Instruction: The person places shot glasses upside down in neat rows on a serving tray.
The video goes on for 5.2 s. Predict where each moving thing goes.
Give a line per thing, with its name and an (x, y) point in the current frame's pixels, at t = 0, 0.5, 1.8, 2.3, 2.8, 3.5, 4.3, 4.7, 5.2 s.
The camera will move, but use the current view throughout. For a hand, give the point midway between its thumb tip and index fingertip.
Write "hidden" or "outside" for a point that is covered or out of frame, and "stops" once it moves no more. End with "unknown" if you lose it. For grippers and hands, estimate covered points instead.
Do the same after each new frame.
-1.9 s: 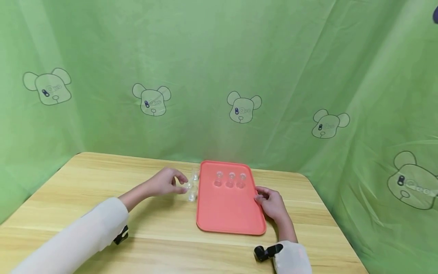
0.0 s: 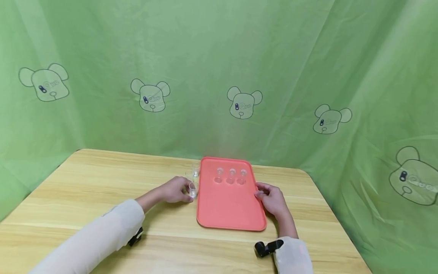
clear shot glass: (192, 191) (192, 192) (206, 186) (219, 183) (230, 183) (235, 184) (243, 186) stops
left hand: (204, 196) (204, 197) (220, 189) (231, 185) (242, 184) (246, 185) (252, 182) (257, 182) (259, 182)

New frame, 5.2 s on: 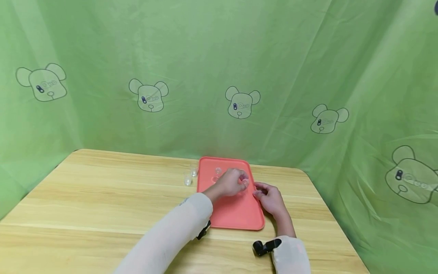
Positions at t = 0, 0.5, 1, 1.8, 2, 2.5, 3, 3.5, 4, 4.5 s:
left hand: (257, 182) (257, 181) (244, 173) (216, 168) (208, 169) (200, 174) (199, 177) (199, 181) stops

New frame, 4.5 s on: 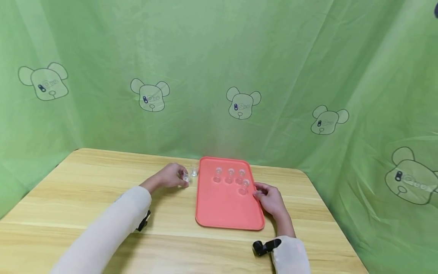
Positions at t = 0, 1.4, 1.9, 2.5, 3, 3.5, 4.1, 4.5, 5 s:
clear shot glass: (185, 178) (203, 178) (213, 179) (218, 179) (221, 181) (225, 185) (229, 184) stops
left hand: (199, 182) (216, 181) (224, 183) (230, 183) (231, 183) (233, 184) (239, 179) (242, 178) (244, 180)

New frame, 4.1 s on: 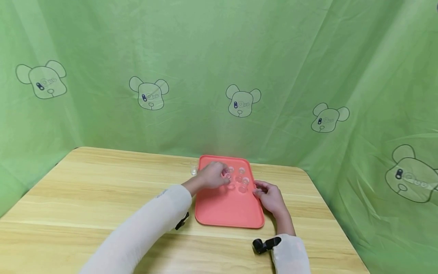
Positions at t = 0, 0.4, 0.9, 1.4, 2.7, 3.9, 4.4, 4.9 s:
left hand: (239, 177) (242, 177) (244, 178) (244, 180) (210, 161) (206, 171) stops

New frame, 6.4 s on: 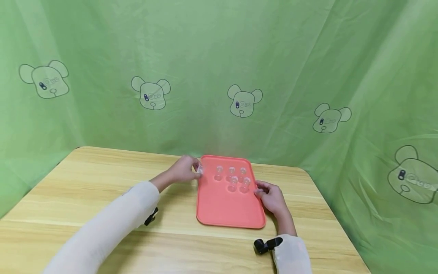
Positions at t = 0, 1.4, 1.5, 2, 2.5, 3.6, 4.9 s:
clear shot glass: (199, 170) (206, 178) (207, 179) (211, 180) (216, 180) (216, 181) (219, 183)
left hand: (212, 173) (217, 181) (218, 181) (220, 179) (224, 177) (228, 177) (231, 180)

